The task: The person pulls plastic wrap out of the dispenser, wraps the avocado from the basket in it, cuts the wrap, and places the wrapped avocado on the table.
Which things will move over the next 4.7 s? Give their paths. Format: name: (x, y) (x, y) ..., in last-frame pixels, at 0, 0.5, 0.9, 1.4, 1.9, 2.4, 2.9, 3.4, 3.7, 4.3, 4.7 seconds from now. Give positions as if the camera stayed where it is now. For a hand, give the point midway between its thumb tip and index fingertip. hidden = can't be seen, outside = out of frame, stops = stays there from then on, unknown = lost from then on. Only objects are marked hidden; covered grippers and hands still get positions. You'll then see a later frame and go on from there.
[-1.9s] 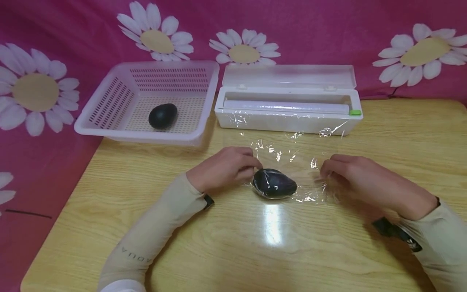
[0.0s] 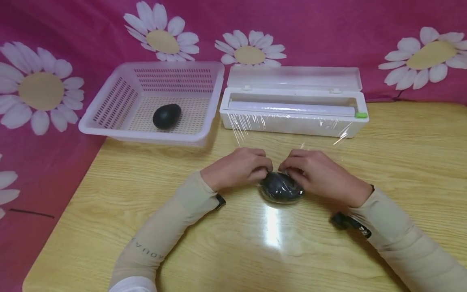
left hand: (268, 172) (269, 172) (276, 164) (282, 160) (282, 161) (278, 164) (274, 163) (277, 167) (276, 169) (279, 180) (278, 182)
right hand: (285, 169) (279, 187) (281, 186) (286, 181) (277, 183) (280, 186) (277, 182) (280, 183) (277, 185) (278, 184) (279, 181)

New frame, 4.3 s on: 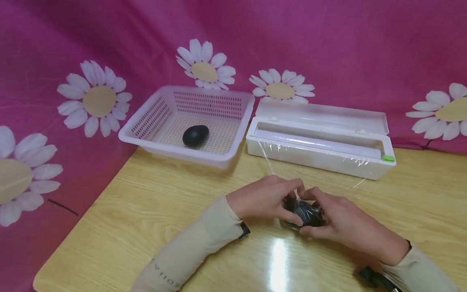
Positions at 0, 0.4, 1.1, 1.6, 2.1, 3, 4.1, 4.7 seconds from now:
dark avocado: (304, 213) (303, 208) (303, 205) (304, 202) (304, 199) (305, 193) stops
clear plastic wrap sheet: (310, 185) (310, 183) (311, 181) (309, 179) (310, 179) (309, 176) stops
left hand: (301, 208) (300, 210) (300, 205) (298, 198) (297, 200) (296, 192) (301, 192) (300, 189)
right hand: (300, 212) (301, 210) (307, 211) (310, 205) (312, 201) (316, 191) (312, 193) (317, 195)

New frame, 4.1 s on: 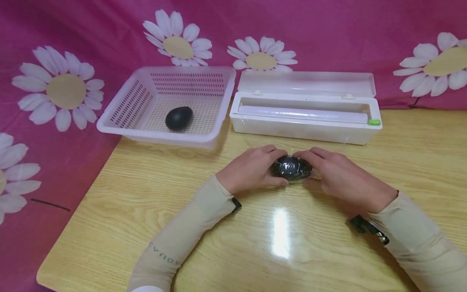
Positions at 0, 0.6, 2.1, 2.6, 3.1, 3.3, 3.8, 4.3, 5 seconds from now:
clear plastic wrap sheet: (295, 150) (297, 147) (297, 145) (312, 146) (312, 145) (310, 144) (320, 144) (342, 160) (358, 164)
left hand: (288, 168) (287, 164) (286, 160) (304, 167) (303, 167) (303, 167) (304, 165) (300, 165) (297, 154)
right hand: (298, 168) (303, 169) (307, 166) (308, 166) (307, 165) (308, 163) (313, 163) (328, 159) (356, 135)

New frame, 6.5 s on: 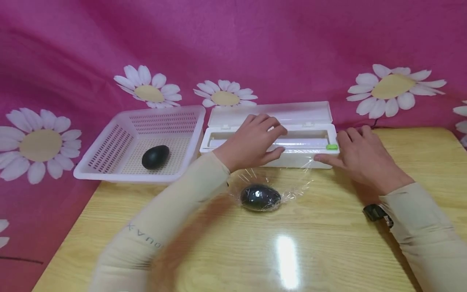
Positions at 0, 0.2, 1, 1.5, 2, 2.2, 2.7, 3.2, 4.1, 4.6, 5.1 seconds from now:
left hand: (285, 142) (296, 141) (333, 147) (329, 147) (326, 147) (322, 148) (318, 148) (303, 148) (278, 148) (265, 148) (247, 147)

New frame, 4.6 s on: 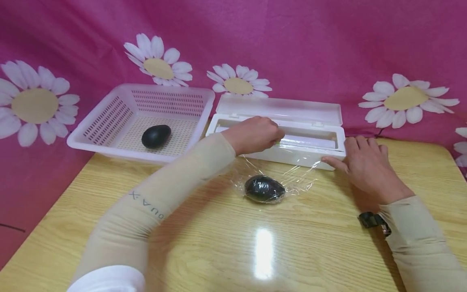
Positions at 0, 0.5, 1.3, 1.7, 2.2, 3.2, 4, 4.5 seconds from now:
left hand: (275, 142) (257, 140) (239, 136) (235, 134) (228, 132) (226, 130) stops

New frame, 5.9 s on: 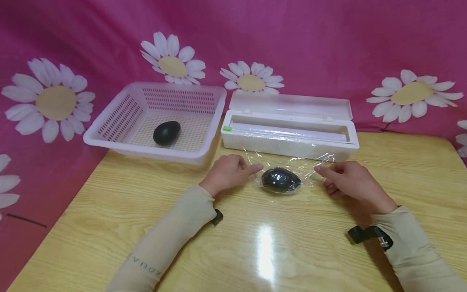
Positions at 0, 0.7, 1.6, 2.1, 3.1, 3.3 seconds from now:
left hand: (255, 169) (259, 171) (264, 171) stops
right hand: (317, 172) (309, 171) (304, 173) (305, 170) (306, 173) (298, 179)

